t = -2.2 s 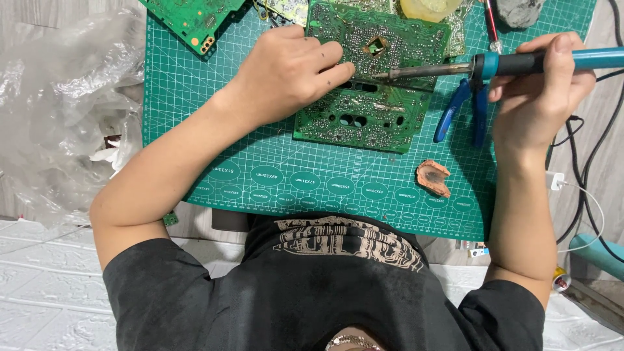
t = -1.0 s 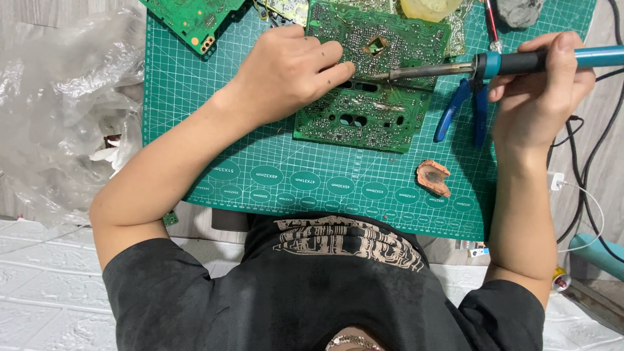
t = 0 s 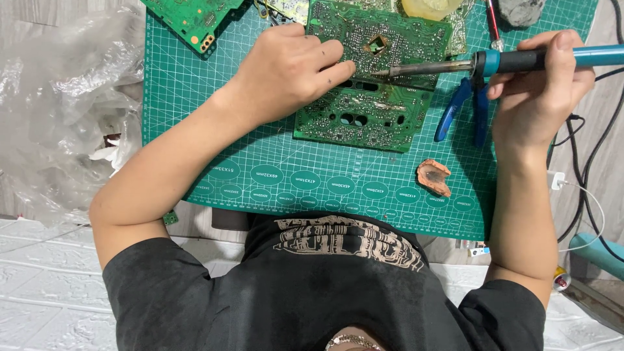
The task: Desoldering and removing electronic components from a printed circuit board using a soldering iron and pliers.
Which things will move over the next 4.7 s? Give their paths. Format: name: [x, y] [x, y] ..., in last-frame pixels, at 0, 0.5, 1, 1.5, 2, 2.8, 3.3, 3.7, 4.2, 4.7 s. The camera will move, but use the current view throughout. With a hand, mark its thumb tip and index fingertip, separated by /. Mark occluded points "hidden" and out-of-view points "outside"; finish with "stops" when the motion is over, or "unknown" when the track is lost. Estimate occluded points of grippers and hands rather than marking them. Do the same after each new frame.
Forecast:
blue and black soldering iron: [502, 62] [508, 61] [505, 62] [504, 65] [513, 64] [535, 56] stops
left hand: [329, 42]/[337, 67] [331, 43]/[338, 67] [330, 42]/[337, 66] [331, 43]/[336, 69] [328, 42]/[335, 67] [335, 44]/[342, 64] [341, 47]/[344, 65] [339, 44]/[339, 68] [338, 44]/[340, 66] [341, 48]/[342, 65]
right hand: [561, 41]/[522, 55] [571, 41]/[529, 52] [566, 40]/[526, 53] [565, 42]/[529, 56] [578, 41]/[537, 54] [605, 32]/[554, 47] [606, 33]/[553, 46] [606, 34]/[554, 46] [604, 33]/[553, 47] [599, 33]/[549, 49]

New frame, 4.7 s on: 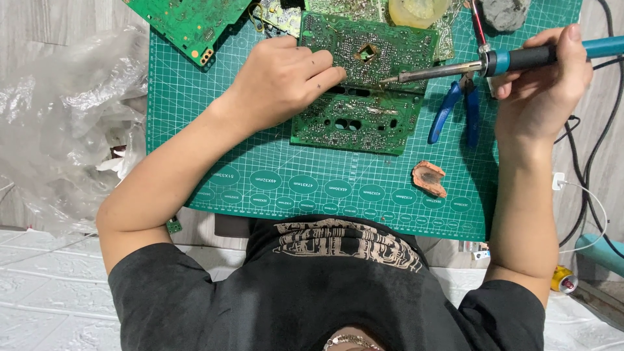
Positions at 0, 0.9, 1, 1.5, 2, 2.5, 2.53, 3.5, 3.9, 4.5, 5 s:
blue and black soldering iron: [511, 60] [510, 61] [510, 61] [509, 62] [509, 62] [496, 63] [494, 63] [485, 76] stops
right hand: [570, 34]/[527, 50] [568, 34]/[526, 52] [570, 33]/[526, 51] [569, 34]/[527, 50] [569, 33]/[527, 51] [557, 34]/[518, 52] [554, 35]/[516, 53] [541, 56]/[516, 63] stops

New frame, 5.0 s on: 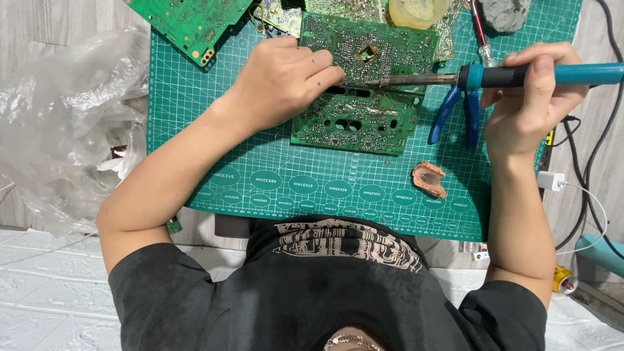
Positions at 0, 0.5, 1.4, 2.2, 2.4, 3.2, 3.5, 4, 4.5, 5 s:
blue and black soldering iron: [485, 77] [485, 77] [482, 67] [483, 64] [482, 64] [481, 64] [484, 63] [481, 63] [483, 62] [486, 62]
right hand: [541, 58]/[516, 64] [539, 59]/[514, 64] [533, 44]/[505, 59] [534, 37]/[505, 54] [535, 37]/[501, 55] [534, 37]/[501, 55] [538, 38]/[505, 53] [533, 37]/[499, 54] [535, 37]/[502, 55] [543, 36]/[507, 53]

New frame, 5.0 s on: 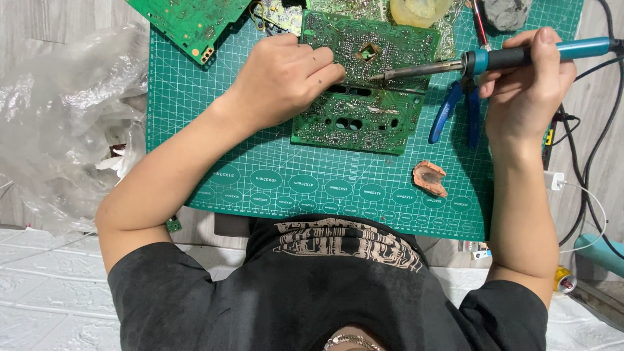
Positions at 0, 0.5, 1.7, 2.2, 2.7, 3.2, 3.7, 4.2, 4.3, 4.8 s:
blue and black soldering iron: [488, 60] [503, 58] stops
right hand: [546, 35]/[509, 51] [562, 32]/[521, 46] [566, 32]/[525, 48] stops

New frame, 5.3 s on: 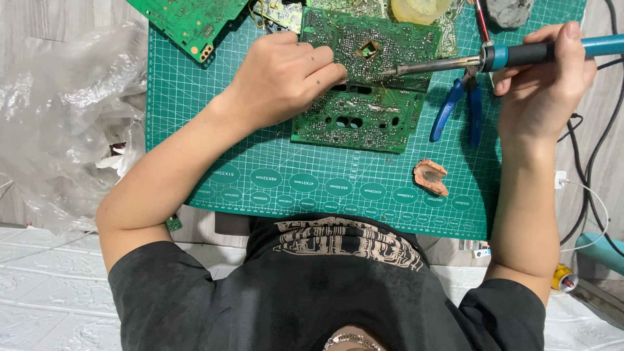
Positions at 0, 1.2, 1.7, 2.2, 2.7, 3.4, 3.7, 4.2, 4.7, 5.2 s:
blue and black soldering iron: [510, 56] [509, 56] [510, 56] [498, 66] [498, 73] [503, 72] [506, 71] [514, 69] stops
left hand: [342, 59]/[329, 73] [342, 59]/[331, 73] [345, 60]/[327, 76] [343, 97]/[335, 84] [341, 90]/[337, 91] [340, 87]/[331, 87] [342, 88]/[331, 86] [338, 90]/[333, 89] [332, 82]/[329, 88] [337, 75]/[330, 81]
right hand: [568, 29]/[529, 46] [569, 30]/[529, 45] [569, 30]/[529, 46] [556, 37]/[517, 54] [554, 44]/[517, 63] [562, 44]/[523, 61] [566, 42]/[526, 59] [577, 41]/[534, 58] stops

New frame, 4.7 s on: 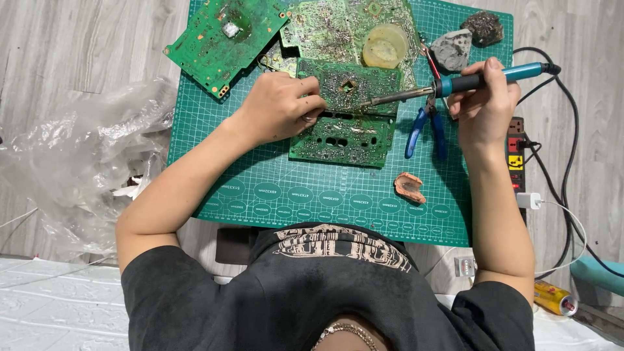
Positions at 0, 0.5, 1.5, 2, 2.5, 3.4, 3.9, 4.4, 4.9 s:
blue and black soldering iron: [453, 85] [452, 86] [425, 88] [421, 89] [422, 89] [423, 90] [422, 91] [421, 91] [423, 86]
left hand: [320, 102]/[318, 106] [323, 95]/[319, 99] [316, 116]/[316, 113] stops
right hand: [490, 61]/[466, 76] [488, 62]/[465, 77] [456, 66]/[438, 80] [450, 69]/[435, 81] [452, 70]/[437, 82] [450, 73]/[437, 80] [448, 76]/[436, 81] [448, 75]/[435, 80] [451, 68]/[436, 80]

